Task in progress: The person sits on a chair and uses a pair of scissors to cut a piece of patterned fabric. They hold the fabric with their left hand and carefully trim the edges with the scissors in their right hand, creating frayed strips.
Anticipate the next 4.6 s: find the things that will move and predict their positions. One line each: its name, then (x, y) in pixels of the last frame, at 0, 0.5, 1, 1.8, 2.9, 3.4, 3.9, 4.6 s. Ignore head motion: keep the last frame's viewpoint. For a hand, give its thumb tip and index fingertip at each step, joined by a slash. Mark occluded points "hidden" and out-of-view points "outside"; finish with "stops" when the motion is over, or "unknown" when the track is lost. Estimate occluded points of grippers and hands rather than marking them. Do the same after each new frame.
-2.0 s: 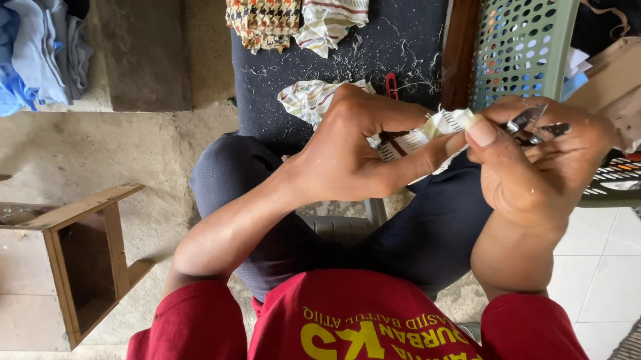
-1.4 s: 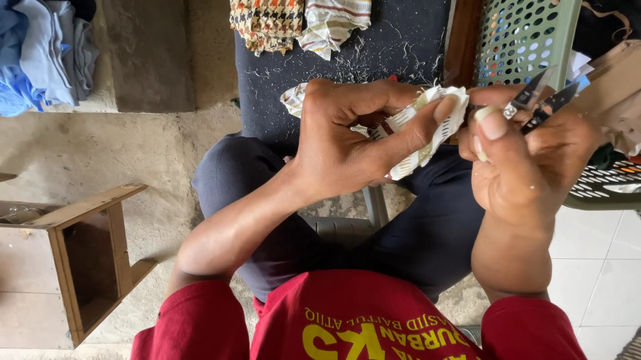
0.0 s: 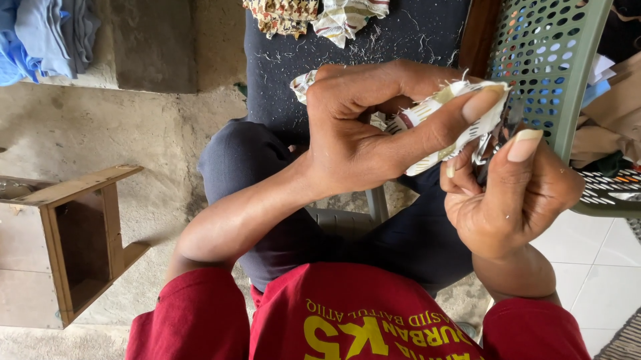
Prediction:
white striped fabric piece: (451, 120) (454, 119) (454, 121) (452, 120) (447, 120) (446, 119) (449, 117) (471, 109)
black thread snips: (498, 140) (497, 141) (496, 137) (496, 137) (501, 125) (496, 129) (548, 105) (587, 101)
left hand: (483, 113)/(474, 94) (486, 112)/(478, 90) (479, 115)/(476, 86) (482, 116)/(478, 90) (479, 107)/(468, 107) (480, 107)/(466, 111) (476, 113)/(473, 101) (492, 107)/(491, 113)
right hand: (511, 134)/(489, 188) (508, 129)/(482, 189) (512, 127)/(483, 187) (508, 127)/(479, 187) (512, 125)/(480, 184) (506, 127)/(474, 184) (572, 133)/(522, 87) (533, 99)/(560, 129)

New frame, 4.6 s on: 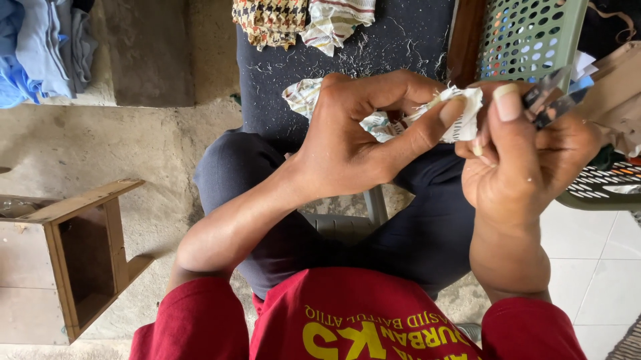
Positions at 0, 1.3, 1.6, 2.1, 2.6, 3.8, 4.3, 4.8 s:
white striped fabric piece: (436, 114) (419, 110) (413, 111) (410, 115) (410, 113) (415, 117) (413, 115) (415, 121)
black thread snips: (551, 100) (500, 116) (484, 108) (475, 107) (477, 103) (483, 110) (488, 109) (483, 113)
left hand: (452, 111)/(455, 117) (445, 101)/(442, 100) (444, 106)/(438, 96) (442, 113)/(445, 96) (441, 109)/(444, 89) (443, 116)/(451, 95) (441, 115)/(449, 97) (445, 124)/(452, 100)
right hand: (502, 100)/(530, 128) (547, 129)/(476, 78) (505, 115)/(463, 138) (494, 114)/(469, 157) (499, 112)/(472, 158) (504, 116)/(476, 159) (505, 117)/(474, 157) (497, 116)/(467, 144)

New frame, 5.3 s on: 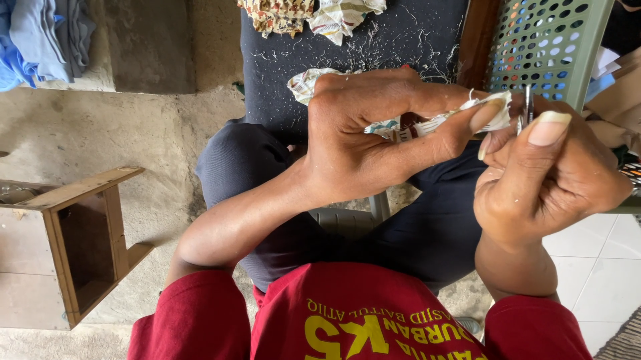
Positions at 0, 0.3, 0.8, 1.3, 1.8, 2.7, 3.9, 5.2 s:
white striped fabric piece: (441, 122) (441, 120) (444, 122) (443, 112) (455, 105) (437, 103) (454, 101) (436, 61)
black thread snips: (526, 110) (513, 110) (513, 111) (521, 110) (574, 116) (501, 105) (609, 71) (535, 91)
left hand: (474, 124)/(484, 102) (475, 122)/(480, 103) (471, 131)/(481, 102) (472, 119)/(480, 91) (471, 107)/(476, 91) (466, 84)/(464, 69) (523, 92)/(485, 111) outside
right hand: (551, 115)/(494, 146) (531, 120)/(486, 147) (525, 120)/(490, 148) (540, 119)/(498, 107) (503, 110)/(515, 121) (426, 118)/(453, 106) (541, 48)/(540, 50) (465, 117)/(477, 99)

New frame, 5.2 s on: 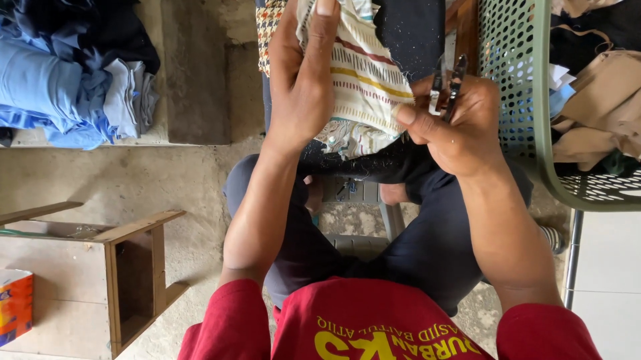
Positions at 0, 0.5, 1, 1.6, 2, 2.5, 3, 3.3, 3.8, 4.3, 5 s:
white striped fabric piece: (361, 75) (303, 88) (324, 64) (372, 105) (370, 110) (369, 123) (366, 127) (365, 126) (366, 127) (361, 130) (359, 138)
black thread snips: (446, 90) (421, 109) (487, 51) (451, 80) (448, 82) (441, 93) (449, 88) (466, 72) (433, 95) (421, 104) (419, 128)
left hand: (329, 19)/outside outside/(200, 27) (358, 52)/(357, 42) (393, 98)/(341, 110) (387, 97)/(358, 119) (394, 114)/(360, 127) (393, 120)/(365, 127) (390, 119)/(373, 123) (386, 119)/(370, 128) (390, 122)/(368, 129) (388, 135)/(375, 139)
right hand: (402, 114)/(410, 101) (388, 142)/(407, 142) (435, 61)/(440, 44) (405, 86)/(411, 97) (412, 102)/(410, 80) (396, 91)/(395, 93) (404, 82)/(402, 94) (426, 64)/(424, 72) (390, 108)/(403, 104) (378, 104)/(382, 106) (421, 117)/(428, 141)

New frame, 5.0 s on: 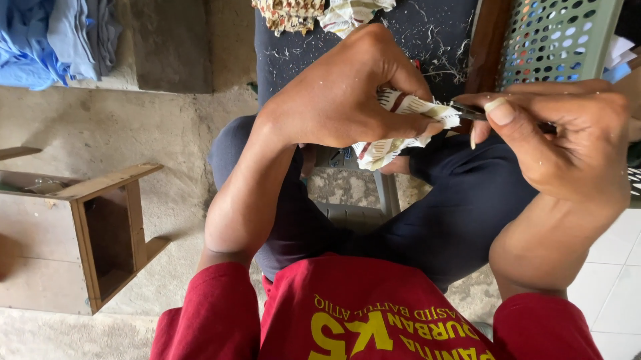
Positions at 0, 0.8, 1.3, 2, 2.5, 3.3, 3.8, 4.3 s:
white striped fabric piece: (406, 125) (404, 126) (404, 127) (405, 126) (406, 124) (423, 97) (433, 100) (421, 101)
black thread snips: (479, 114) (467, 117) (465, 117) (460, 114) (473, 104) (546, 101) (560, 103) (483, 94)
left hand: (449, 126)/(427, 128) (447, 129)/(429, 133) (449, 130)/(423, 135) (449, 128)/(424, 138) (454, 127)/(430, 132) (440, 99)/(391, 105) (456, 93)/(437, 97) (453, 99)/(449, 96)
right hand: (488, 101)/(483, 131) (475, 98)/(475, 141) (472, 99)/(474, 143) (471, 100)/(471, 138) (486, 90)/(470, 108) (489, 82)/(513, 103) (508, 93)/(518, 88) (500, 95)/(486, 110)

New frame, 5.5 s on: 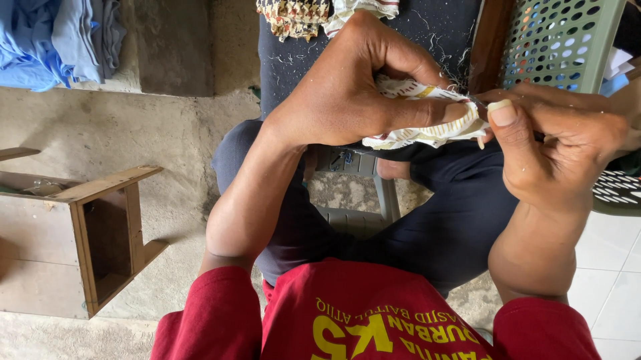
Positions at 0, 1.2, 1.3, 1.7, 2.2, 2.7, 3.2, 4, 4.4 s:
white striped fabric piece: (426, 114) (417, 117) (418, 117) (416, 119) (414, 123) (413, 123) (418, 115) (429, 118) (429, 117)
black thread snips: (485, 107) (466, 103) (466, 103) (463, 106) (455, 108) (452, 108) (482, 103) (490, 110) (490, 111)
left hand: (464, 111)/(455, 112) (455, 112)/(445, 118) (457, 112)/(445, 120) (461, 117)/(443, 125) (461, 118)/(430, 130) (458, 121)/(433, 129) (462, 112)/(439, 123) (465, 111)/(469, 112) (470, 114)/(471, 116)
right hand: (498, 98)/(491, 135) (479, 106)/(472, 103) (480, 105)/(472, 106) (475, 112)/(470, 104) (465, 110)/(465, 103) (466, 114)/(463, 101) (496, 103)/(488, 110) (505, 110)/(486, 125) (504, 107)/(482, 126)

